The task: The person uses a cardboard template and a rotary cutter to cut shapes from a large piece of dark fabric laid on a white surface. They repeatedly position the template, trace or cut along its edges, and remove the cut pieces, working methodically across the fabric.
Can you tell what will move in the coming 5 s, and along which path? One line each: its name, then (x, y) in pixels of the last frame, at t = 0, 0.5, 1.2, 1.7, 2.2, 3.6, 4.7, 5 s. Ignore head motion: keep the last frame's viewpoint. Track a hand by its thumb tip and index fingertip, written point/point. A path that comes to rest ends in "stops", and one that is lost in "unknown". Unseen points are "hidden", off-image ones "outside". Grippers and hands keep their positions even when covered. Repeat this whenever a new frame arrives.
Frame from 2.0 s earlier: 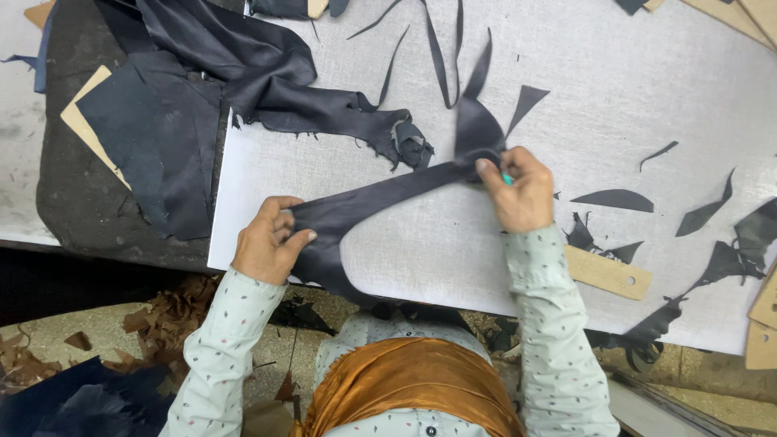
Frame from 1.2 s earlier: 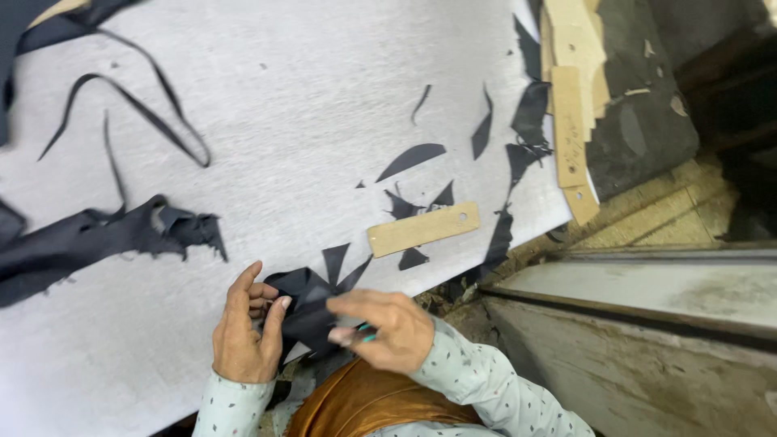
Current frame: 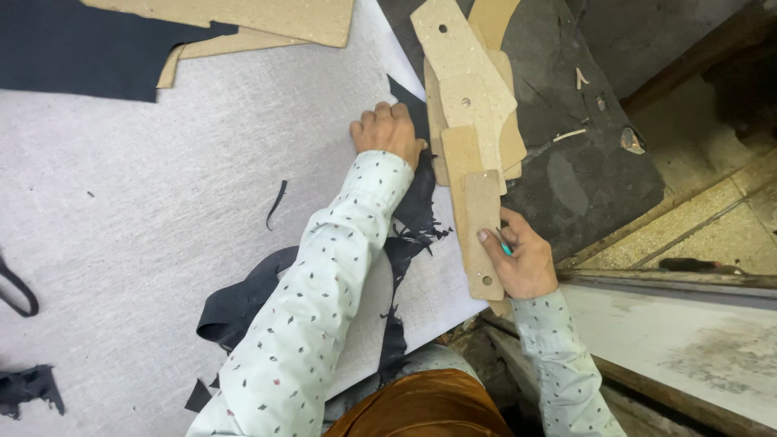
teal-handled cutting knife: (505, 248) (493, 226) (413, 135) (412, 229) (366, 276) (225, 268) (445, 195) (397, 242)
curved dark leather offcut: (243, 303) (269, 319) hidden hidden hidden hidden hidden hidden
plain cardboard strip template: (483, 234) (463, 221) (339, 167) (323, 276) (230, 317) stops
large ragged dark leather piece: (24, 388) (24, 388) (24, 388) outside outside outside (26, 403) (26, 403)
ragged leather end scrap: hidden hidden hidden hidden hidden (274, 210) (328, 283) outside
bunch of small leather scraps: (415, 176) (329, 326) hidden hidden hidden hidden hidden hidden
left hand: (422, 146)/(402, 123) (280, 296)/(287, 302) outside/(352, 410) (61, 352)/(35, 351) (282, 376)/(265, 345) (218, 310)/(221, 279) (329, 351)/(340, 337) (154, 419)/(122, 406)
right hand: (483, 235)/(493, 211) (473, 218)/(478, 191) (389, 146)/(390, 129) (391, 233)/(387, 216) (332, 270)/(340, 244) (238, 282)/(234, 265) (413, 206)/(434, 186) (260, 301)/(257, 267)

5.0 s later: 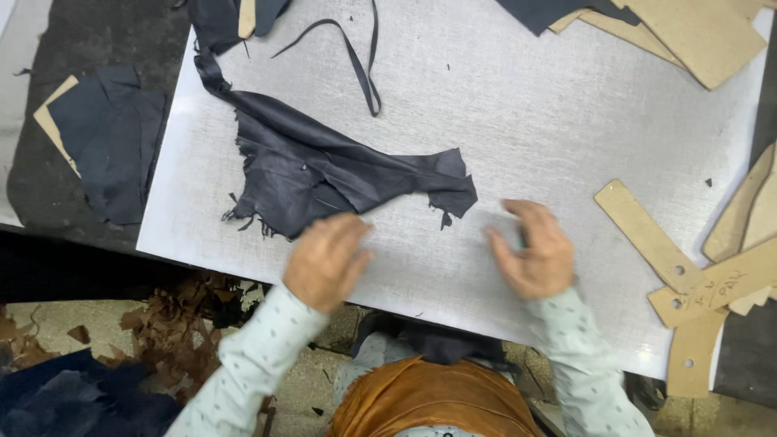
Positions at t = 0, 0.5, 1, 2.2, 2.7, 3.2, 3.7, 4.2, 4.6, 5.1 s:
teal-handled cutting knife: (626, 273) (511, 281) outside (615, 240) (685, 296) (770, 364) (759, 346) (681, 317) (696, 313) (627, 160)
large ragged dark leather piece: (322, 170) (354, 210) (616, 203) (443, 188) (431, 205) (629, 243) (604, 194) (533, 232) (542, 211) (544, 145)
left hand: (374, 247)/(366, 222) (309, 206)/(303, 217) (502, 81)/(509, 58) (405, 268)/(417, 262) (358, 87)/(389, 59) (411, 73)/(433, 71) (293, 102)/(305, 80) (346, 152)/(316, 122) (274, 168)/(252, 148) unknown
right hand: (488, 230)/(507, 204) (481, 268)/(479, 256) (710, 404)/(734, 402) (605, 223)/(614, 220) (454, 240)/(488, 218) (725, 321)/(743, 331) (723, 304)/(731, 290) (669, 303)/(665, 285) (694, 286)/(688, 261) (646, 130)/(636, 103)

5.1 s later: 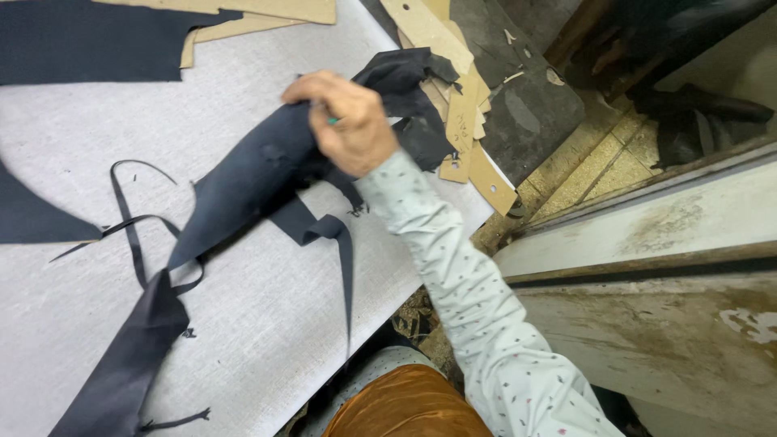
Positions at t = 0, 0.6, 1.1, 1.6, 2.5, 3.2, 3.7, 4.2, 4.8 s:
teal-handled cutting knife: (333, 120) (336, 194) (338, 242) (390, 228) (497, 200) (340, 303) (325, 295) (374, 264) (184, 407)
large ragged dark leather piece: (261, 176) (307, 138) (328, 156) (343, 137) (321, 166) stops
cardboard strip template with handwriting: (461, 125) (461, 125) (461, 125) (464, 121) (371, 146) (215, 335) (216, 329) (222, 327) (238, 316)
right hand: (321, 91)/(293, 82) (330, 166)/(299, 150) (350, 237)/(315, 214) (454, 180)/(476, 167) (441, 208)/(438, 199) (329, 288)/(306, 275) (329, 294)/(284, 270) (354, 263)/(349, 242) (210, 423)/(202, 404)

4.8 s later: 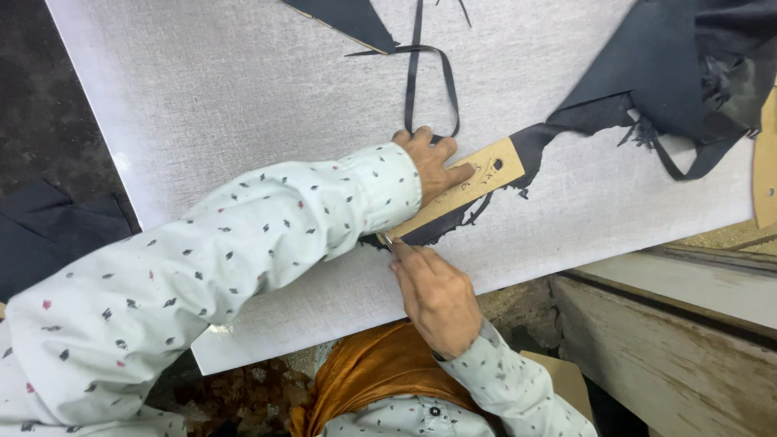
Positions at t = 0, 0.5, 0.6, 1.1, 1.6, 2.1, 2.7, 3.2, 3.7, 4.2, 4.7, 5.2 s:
teal-handled cutting knife: (387, 242) (385, 247) (402, 267) (479, 229) (629, 152) (510, 150) (569, 214) (550, 220) (557, 206) (547, 225) (602, 224) (685, 135)
large ragged dark leather piece: (649, 67) (649, 67) (649, 67) (649, 67) (649, 67) (649, 67) (649, 67) (649, 67) (649, 67) (649, 67) (649, 67) (677, 36)
cardboard strip template with handwriting: (459, 188) (456, 194) (455, 194) (464, 194) (461, 193) (466, 178) (454, 182) (388, 123) (387, 126) (387, 126) (387, 126) (346, 90)
rectangular cut leather piece: hidden hidden hidden hidden hidden hidden hidden (471, 170) (197, 248) hidden hidden hidden
narrow jagged leather scrap: hidden hidden hidden hidden (437, 231) (437, 231) (437, 231) (437, 231) (437, 231) (437, 231) (461, 225) (458, 238)
left hand: (419, 201)/(476, 176) (426, 202)/(480, 176) (424, 204)/(479, 176) (408, 231)/(485, 171) (403, 218)/(469, 179) (435, 208)/(464, 168) (421, 216)/(443, 161) (461, 188)/(434, 170) (181, 245)/(190, 226) (286, 245)/(236, 215) (445, 268)/(434, 240) (340, 115)/(318, 83)
right hand: (402, 266)/(402, 248) (402, 272)/(392, 251) (416, 289)/(405, 269) (405, 260)/(395, 248) (540, 181)/(534, 176) (519, 170)/(520, 148) (564, 229)/(567, 212) (529, 212)/(549, 190) (540, 180)/(551, 174) (542, 210)/(542, 190) (589, 206)/(606, 180) (668, 113)/(678, 99)

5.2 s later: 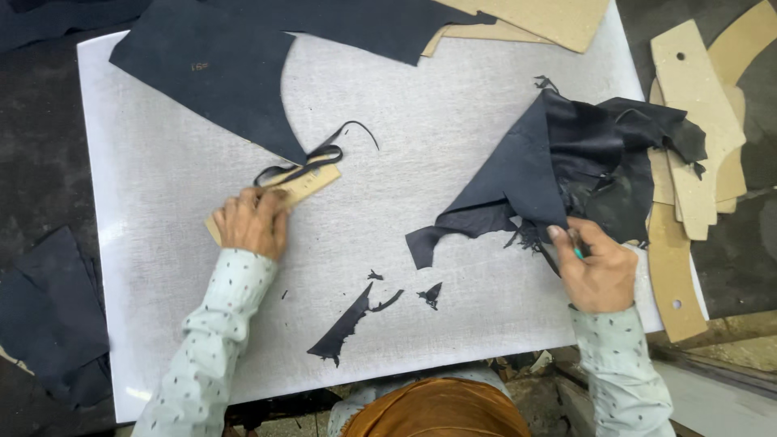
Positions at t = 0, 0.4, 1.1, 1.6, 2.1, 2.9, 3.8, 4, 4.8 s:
teal-handled cutting knife: (577, 249) (578, 266) (555, 273) (566, 294) (576, 315) (555, 282) (385, 278) (484, 293) hidden
large ragged dark leather piece: (534, 170) (537, 169) (557, 182) (567, 204) (577, 227) (558, 191) (556, 163) stops
cardboard strip template with handwriting: (277, 198) (248, 164) (252, 181) (252, 181) (252, 181) (296, 174) (284, 199) stops
long thin leather strip: (310, 160) (310, 160) (310, 160) (310, 160) (310, 160) (316, 166) (316, 274) (312, 253) outside
curved leather panel on cardboard pattern: (212, 73) (212, 73) (216, 67) (232, 79) outside outside stops
left hand: (289, 212)/(274, 188) (300, 191)/(253, 153) (215, 98)/(181, 82) (180, 57)/(148, 25) outside (320, 203)/(294, 167) (313, 268)/(320, 266) (253, 233)/(260, 240) (625, 242)/(679, 220)
right hand: (557, 229)/(568, 216) (556, 245)/(565, 230) (531, 250)/(549, 243) (535, 238)/(549, 233) (552, 282)/(567, 277) (536, 267)/(550, 261) (368, 285)/(364, 271) (451, 281)/(437, 284) unknown

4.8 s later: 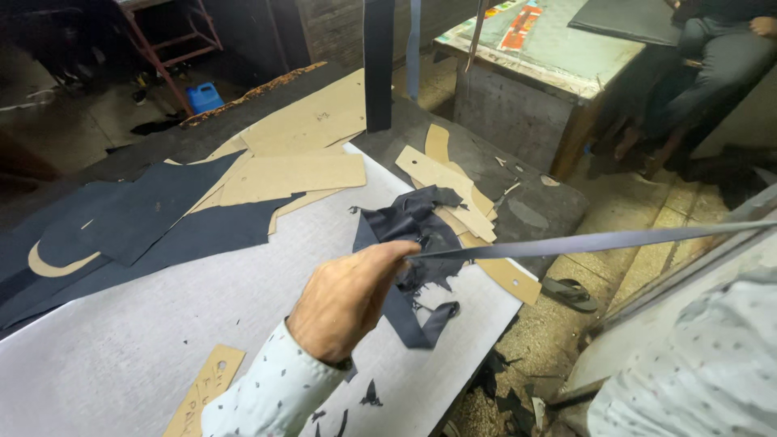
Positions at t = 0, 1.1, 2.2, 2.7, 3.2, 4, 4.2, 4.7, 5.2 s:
teal-handled cutting knife: hidden (445, 355) (426, 398) (391, 339) (368, 299) (389, 383) (393, 374) (398, 367) (356, 377)
large ragged dark leather piece: (403, 243) (390, 273) outside outside (315, 392) (315, 398) (319, 395) (311, 387) (309, 406)
cardboard strip template with handwriting: (204, 395) (198, 414) (141, 413) stops
left hand: (400, 264)/(409, 241) (247, 436)/(204, 421) outside outside outside/(157, 423) outside outside (374, 431)/(328, 372) (274, 420)/(208, 396)
right hand: outside (427, 351)/(426, 326) (394, 429)/(377, 392) (344, 387)/(330, 349) (352, 304)/(351, 295) (365, 388)/(378, 371) (368, 373)/(379, 367) (378, 365)/(386, 349) (340, 406)/(348, 345)

